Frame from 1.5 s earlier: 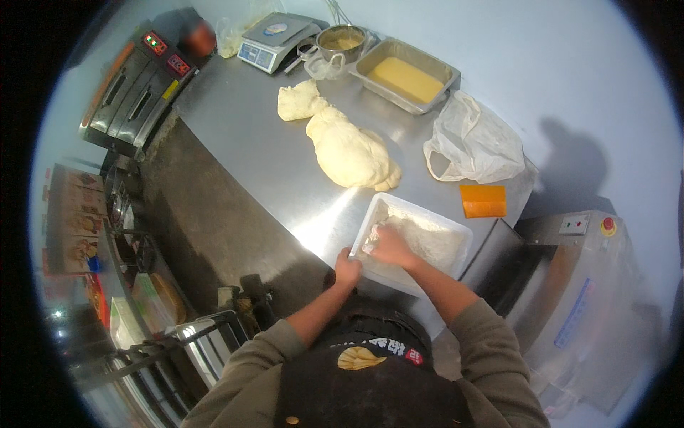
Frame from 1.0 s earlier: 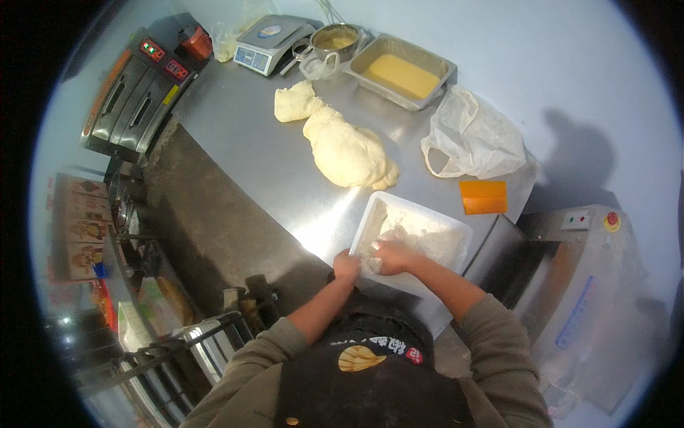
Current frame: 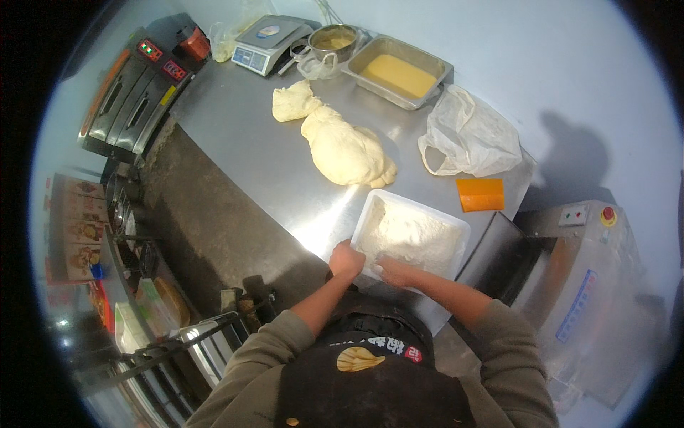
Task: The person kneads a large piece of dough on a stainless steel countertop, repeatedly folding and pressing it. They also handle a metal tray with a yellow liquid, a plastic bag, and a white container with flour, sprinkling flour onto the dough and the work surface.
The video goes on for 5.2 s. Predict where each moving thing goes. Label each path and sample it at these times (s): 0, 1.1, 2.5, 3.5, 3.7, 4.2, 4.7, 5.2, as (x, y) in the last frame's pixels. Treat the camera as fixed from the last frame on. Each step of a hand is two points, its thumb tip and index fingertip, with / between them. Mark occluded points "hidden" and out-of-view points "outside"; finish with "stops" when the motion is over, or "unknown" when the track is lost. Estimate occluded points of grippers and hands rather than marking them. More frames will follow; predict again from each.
right hand: (375, 271)/(375, 266) (399, 239)/(392, 242) (401, 243)/(409, 243) (408, 261)/(417, 244) (426, 240)/(439, 231) (384, 242)/(392, 224) (432, 254)/(432, 244) (424, 268)/(431, 254)

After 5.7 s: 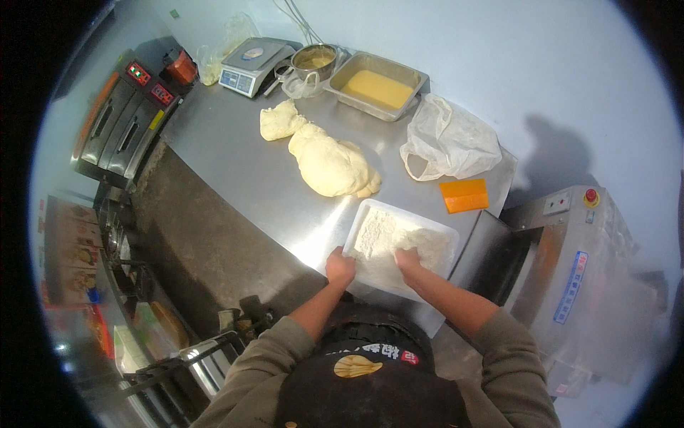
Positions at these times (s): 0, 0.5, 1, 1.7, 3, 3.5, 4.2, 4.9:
white plastic flour container: (401, 249) (401, 249) (401, 249) (401, 249) (402, 252) (400, 253) (414, 231) (460, 131)
left hand: (348, 258)/(345, 251) (348, 258)/(345, 251) (348, 258)/(344, 248) (348, 259)/(345, 250) (348, 259)/(344, 249) (348, 259)/(347, 249) (358, 230)/(358, 233) (419, 131)/(418, 132)
right hand: (396, 252)/(408, 249) (404, 249)/(420, 238) (394, 254)/(408, 254) (419, 245)/(425, 240) (381, 255)/(382, 243) (416, 267)/(416, 257) (433, 255)/(437, 242) (472, 168)/(480, 162)

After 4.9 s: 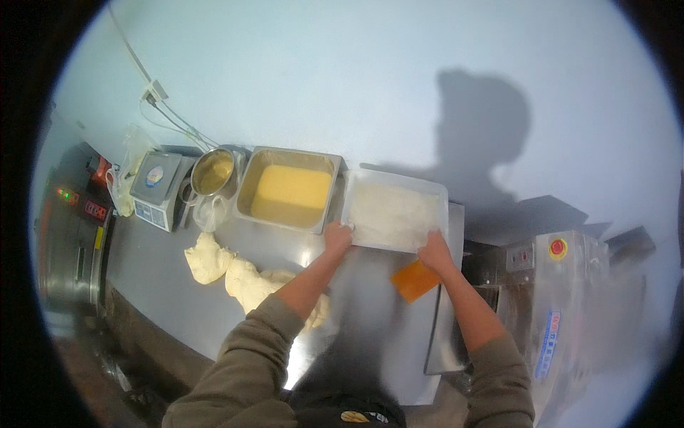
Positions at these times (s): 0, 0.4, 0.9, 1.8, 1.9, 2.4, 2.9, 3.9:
rounded flat piece of dough: (317, 310) (317, 310) (317, 310) (316, 307) (316, 306) (315, 304) (319, 300) (292, 300)
left hand: (350, 227)/(350, 225) (351, 219)/(351, 215) (353, 238)/(334, 226) (416, 188)/(410, 172) (402, 185)/(406, 185) (312, 305)/(319, 301) (258, 360)/(262, 354) (272, 309)/(286, 313)
right hand: (419, 248)/(425, 234) (409, 240)/(418, 226) (408, 218)/(417, 207) (431, 184)/(413, 177) (421, 195)/(416, 179) (406, 273)/(408, 265) (311, 308)/(328, 292) (278, 317)/(288, 305)

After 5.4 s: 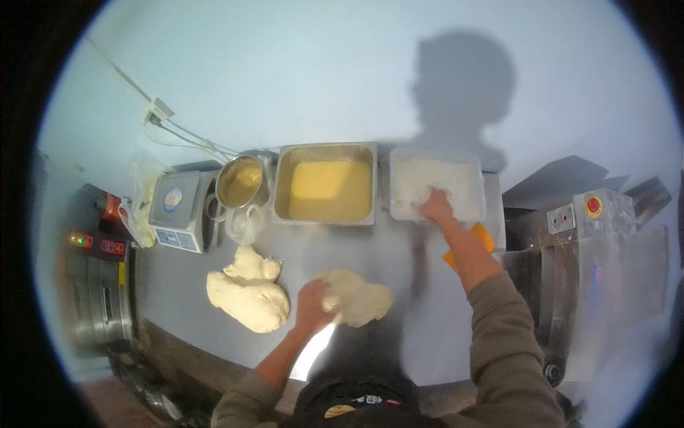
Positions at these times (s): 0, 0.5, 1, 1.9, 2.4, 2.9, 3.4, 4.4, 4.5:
rounded flat piece of dough: (353, 297) (352, 299) (339, 324) (342, 288) (340, 281) (377, 333) (339, 292) (360, 302) (358, 304)
left hand: (336, 308)/(327, 286) (357, 308)/(369, 281) (343, 337)/(350, 324) (340, 331)/(342, 332) (325, 279)/(311, 268) (368, 329)/(357, 312) (327, 285)/(314, 273) (335, 302)/(325, 288) (334, 301)/(328, 290)
right hand: (424, 200)/(433, 192) (452, 187)/(453, 178) (535, 225)/(533, 219) (387, 299)/(396, 288) (341, 267)/(351, 243) (389, 328)/(410, 315) (352, 284)/(374, 277) (379, 293)/(392, 281) (369, 295)/(385, 286)

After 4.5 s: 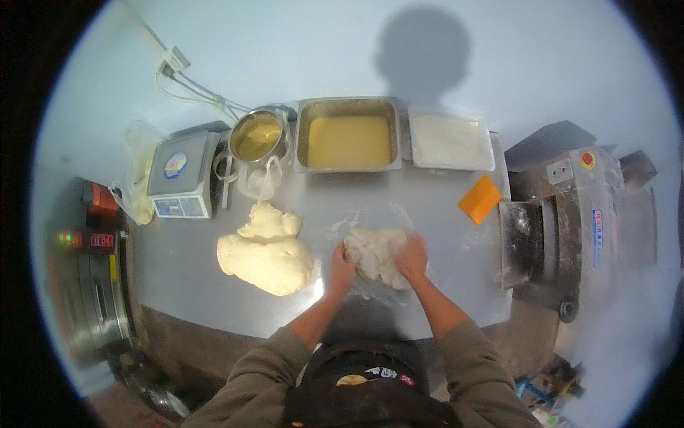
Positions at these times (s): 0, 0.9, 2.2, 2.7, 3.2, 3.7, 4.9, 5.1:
rounded flat piece of dough: (379, 257) (390, 268) (388, 266) (381, 272) (383, 259) (388, 259) (387, 270) (388, 270)
orange plastic dough scraper: (480, 199) (480, 199) (480, 199) (480, 199) (480, 199) (480, 199) (478, 194) (462, 202)
left hand: (356, 254)/(347, 245) (340, 276)/(339, 281) (361, 252)/(342, 254) (375, 253)/(348, 246) (378, 248)/(354, 239) (388, 261)/(356, 247) (379, 272)/(350, 249) (380, 272)/(350, 249)
right hand: (392, 244)/(405, 235) (341, 246)/(348, 226) (367, 274)/(367, 252) (384, 255)/(386, 232) (383, 255)/(389, 234) (397, 258)/(401, 238) (477, 190)/(481, 193) (465, 209)/(461, 207)

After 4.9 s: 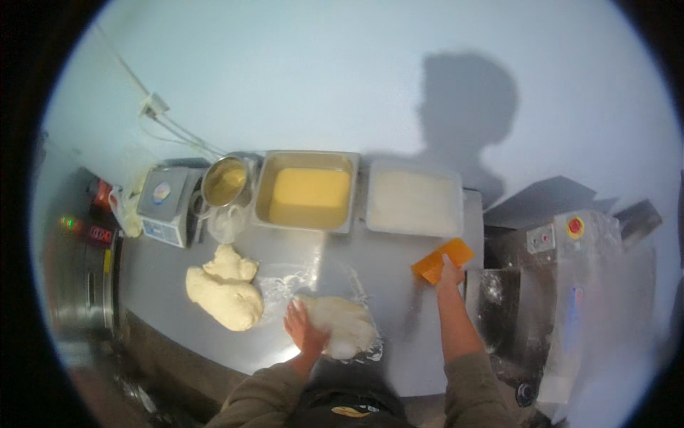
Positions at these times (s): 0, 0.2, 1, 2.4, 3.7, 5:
rounded flat piece of dough: (337, 325) (338, 326) (327, 325) (331, 317) (153, 389) (152, 313)
orange plastic dough scraper: (442, 260) (418, 270) (309, 274) (265, 243) hidden hidden
left hand: (329, 326)/(300, 301) (330, 326)/(301, 301) (336, 326)/(307, 302) (314, 322)/(303, 308) (147, 401)/(144, 371) (137, 313)/(146, 311)
right hand: (445, 254)/(451, 257) (425, 275)/(423, 272) (320, 275)/(316, 275) (337, 317)/(345, 301) (153, 391)/(150, 371) (152, 292)/(155, 289)

